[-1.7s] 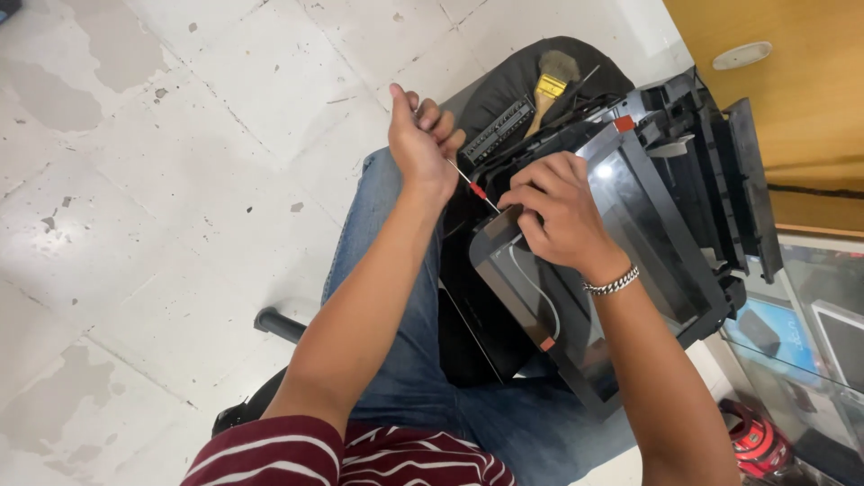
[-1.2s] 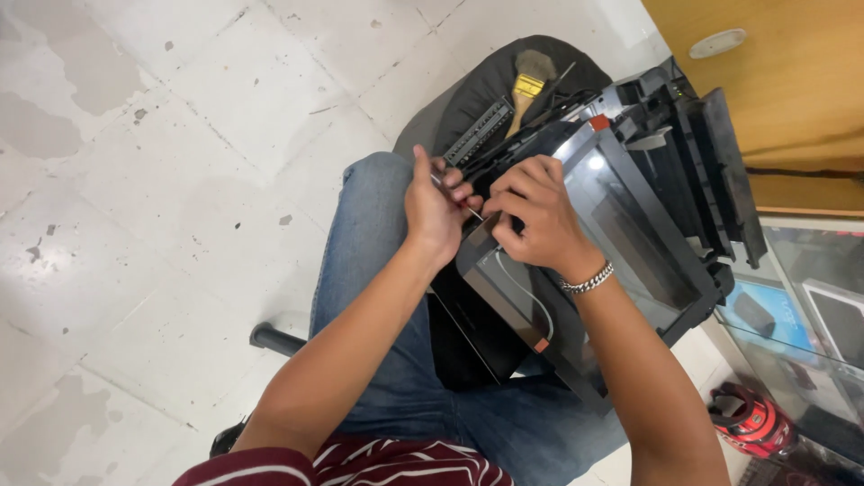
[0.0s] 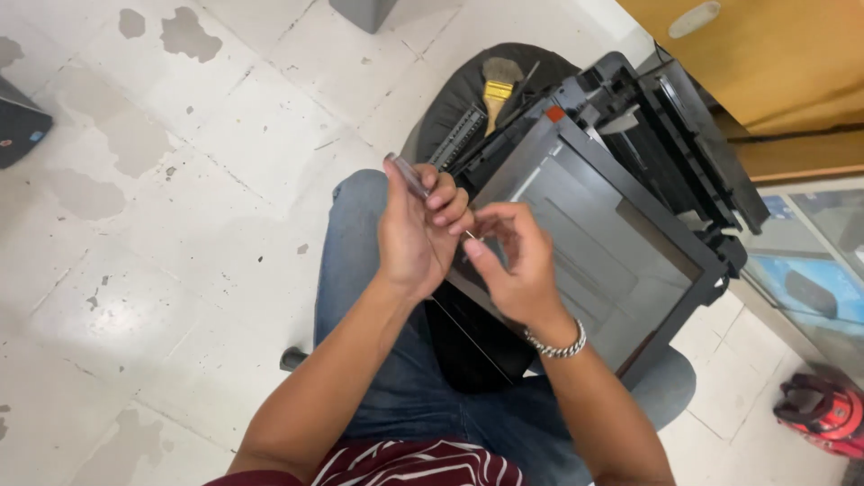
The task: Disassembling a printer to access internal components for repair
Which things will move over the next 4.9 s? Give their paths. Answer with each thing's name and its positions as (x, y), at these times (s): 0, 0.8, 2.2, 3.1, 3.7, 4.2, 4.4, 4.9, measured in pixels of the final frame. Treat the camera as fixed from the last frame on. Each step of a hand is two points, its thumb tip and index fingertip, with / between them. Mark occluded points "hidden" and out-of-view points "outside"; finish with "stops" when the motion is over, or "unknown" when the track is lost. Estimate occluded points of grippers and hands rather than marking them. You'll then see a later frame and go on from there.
red and clear screwdriver: (432, 201) (610, 381) (681, 422) (658, 437) (727, 378) (691, 361) (686, 356) (685, 354)
black-framed scanner glass unit: (583, 250) (583, 250) (580, 257) (572, 249) (547, 246) (556, 254) (548, 255) (538, 257)
left hand: (381, 161)/(430, 179) (606, 368)/(624, 343) (494, 271)/(469, 227) (560, 209)/(545, 156) (716, 291)/(713, 243) (677, 271)/(683, 215) (651, 254)/(661, 206) (549, 184)/(553, 122)
right hand: (467, 241)/(479, 213) (635, 388)/(630, 380) (707, 428)/(694, 414) (661, 432)/(660, 409) (731, 376)/(730, 360) (686, 339)/(704, 334) (679, 337)/(698, 332) (675, 333)/(690, 328)

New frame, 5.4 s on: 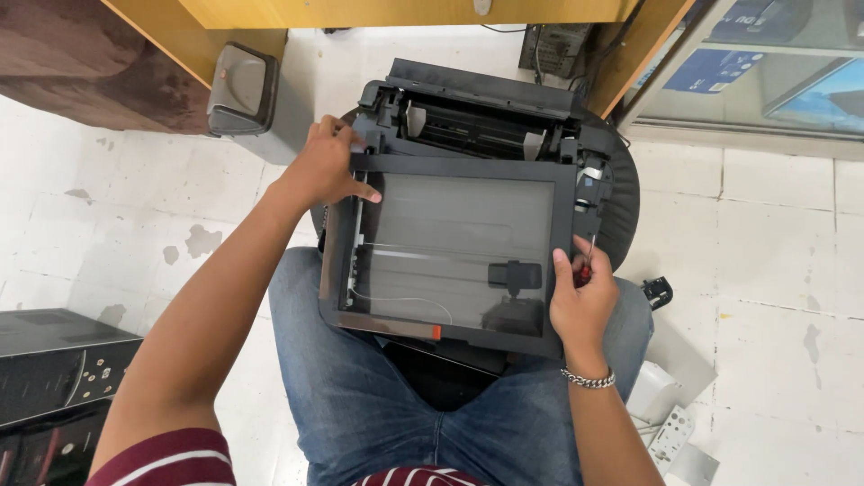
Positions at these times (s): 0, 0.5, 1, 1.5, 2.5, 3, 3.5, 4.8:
red and clear screwdriver: (585, 269) (588, 269) (591, 269) (588, 272) (378, 131) (379, 122) (411, 123) (454, 120)
left hand: (376, 205)/(359, 148) (399, 220)/(396, 156) (403, 221)/(398, 161) (384, 214)/(363, 160) (388, 212)/(375, 154) (385, 214)/(370, 157) (393, 215)/(407, 165) (440, 215)/(422, 164)
right hand: (560, 252)/(575, 240) (562, 255)/(576, 243) (562, 255)/(576, 243) (560, 259)/(575, 248) (391, 192)/(394, 152) (389, 199)/(399, 143) (425, 194)/(425, 150) (462, 202)/(466, 149)

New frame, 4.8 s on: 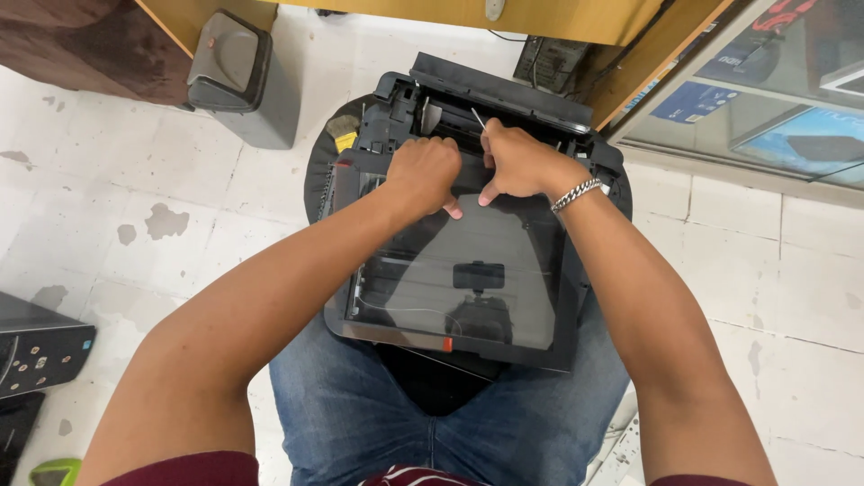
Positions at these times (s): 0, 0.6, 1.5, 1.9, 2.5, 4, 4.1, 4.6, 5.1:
red and clear screwdriver: (482, 124) (508, 137) (539, 140) (557, 144) (595, 132) (628, 183) (626, 183) (641, 195) (638, 187)
left hand: (454, 218)/(440, 164) (473, 220)/(453, 161) (470, 216)/(460, 161) (511, 217)/(500, 164) (506, 215)/(494, 161) (560, 235)/(554, 193) (554, 234)/(555, 195) (550, 235)/(558, 182) (555, 237)/(561, 179)
right hand: (482, 207)/(490, 154) (511, 206)/(515, 163) (527, 207)/(540, 166) (549, 212)/(558, 172) (561, 200)/(589, 156) (573, 211)/(609, 196) (572, 208)/(608, 196) (572, 225)/(617, 213) (572, 215)/(618, 202)

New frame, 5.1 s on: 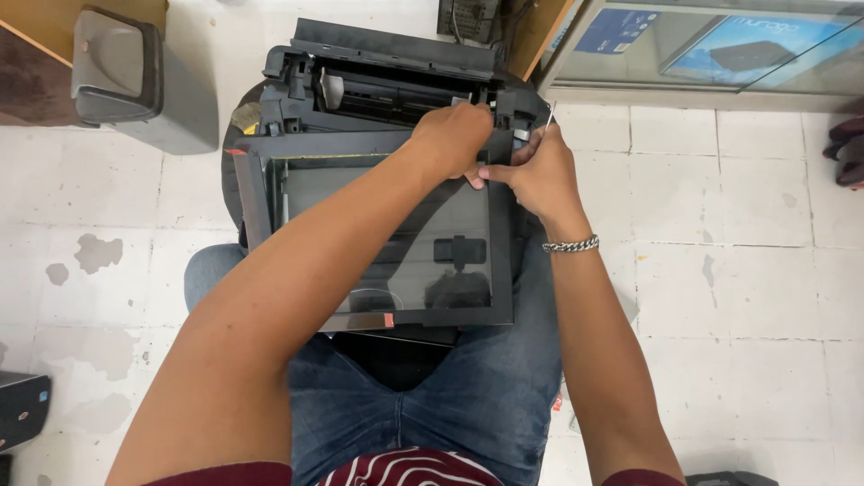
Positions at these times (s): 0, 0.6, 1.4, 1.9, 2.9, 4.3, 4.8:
red and clear screwdriver: (547, 127) (554, 180) (533, 187) (530, 188) (529, 189) (570, 196) (570, 188)
black-framed scanner glass unit: (381, 231) (400, 226) (425, 213) (420, 208) (434, 209) (430, 205) (409, 217)
left hand: (477, 193)/(474, 132) (508, 137)/(492, 137) (509, 127)/(493, 141) (512, 127)/(497, 142) (513, 131)/(493, 151) (504, 133)/(485, 141) (508, 131)/(474, 146)
right hand: (489, 167)/(531, 146) (543, 181)/(545, 187) (519, 183)/(524, 183) (522, 184)/(526, 186) (520, 185)/(521, 184) (529, 180)/(555, 199) (533, 186)/(542, 200)

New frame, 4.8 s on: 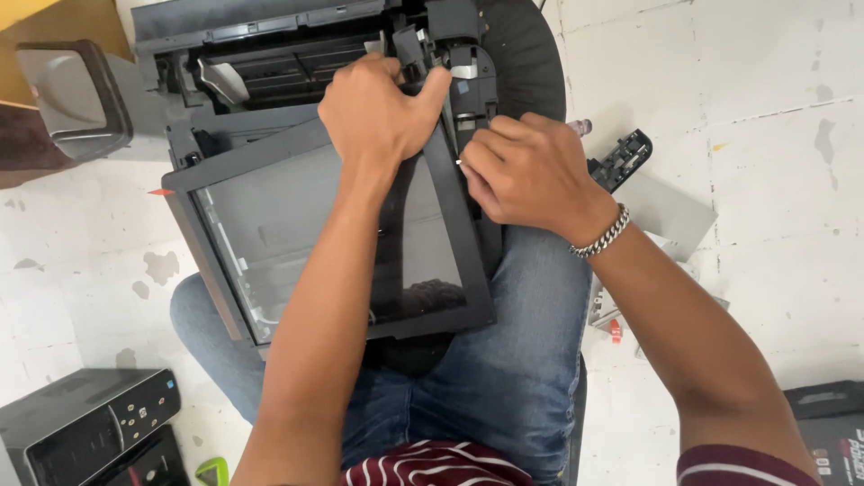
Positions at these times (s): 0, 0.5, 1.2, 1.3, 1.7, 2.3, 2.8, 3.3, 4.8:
red and clear screwdriver: (527, 144) (482, 168) (511, 208) (521, 226) (535, 242) (548, 304) (550, 329) (551, 329) (533, 190)
black-framed scanner glass unit: (331, 229) (326, 228) (320, 234) (315, 236) (321, 235) (317, 238) (315, 239) (323, 236) (354, 222)
left hand: (434, 75)/(392, 110) (433, 79)/(387, 107) (436, 62)/(410, 101) (433, 60)/(406, 94) (432, 65)/(397, 107) (417, 84)/(407, 101) (435, 89)/(409, 115) (429, 94)/(391, 104) (425, 90)/(393, 105)
right hand: (474, 154)/(490, 170) (464, 164)/(478, 175) (479, 210)/(488, 224) (475, 223)/(496, 239) (481, 234)/(506, 264) (494, 307)/(516, 323) (497, 328)/(510, 337) (499, 319)/(520, 340) (475, 180)/(504, 211)

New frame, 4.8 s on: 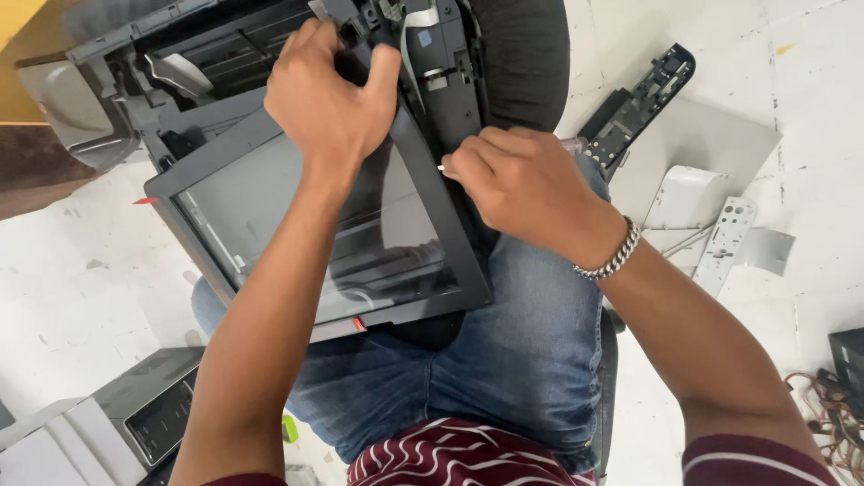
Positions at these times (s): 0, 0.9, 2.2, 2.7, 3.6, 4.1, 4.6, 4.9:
red and clear screwdriver: (514, 154) (494, 130) (506, 148) (504, 184) (508, 196) (522, 269) (533, 288) (534, 290)
black-framed scanner glass unit: (321, 216) (309, 219) (343, 218) (334, 225) (322, 224) (322, 219) (324, 212) (323, 212)
left hand: (375, 50)/(340, 76) (364, 55)/(326, 85) (387, 205)/(390, 108) (388, 196)/(399, 130) (408, 197)/(408, 172) (399, 224)/(418, 167) (401, 246)/(423, 174) (421, 257)/(435, 180)
right hand: (445, 152)/(482, 183) (426, 118)/(461, 156) (453, 124)/(480, 164) (460, 168)/(492, 207) (464, 175)/(494, 212) (484, 255)/(500, 273) (502, 276)/(508, 287) (502, 278)/(506, 287)

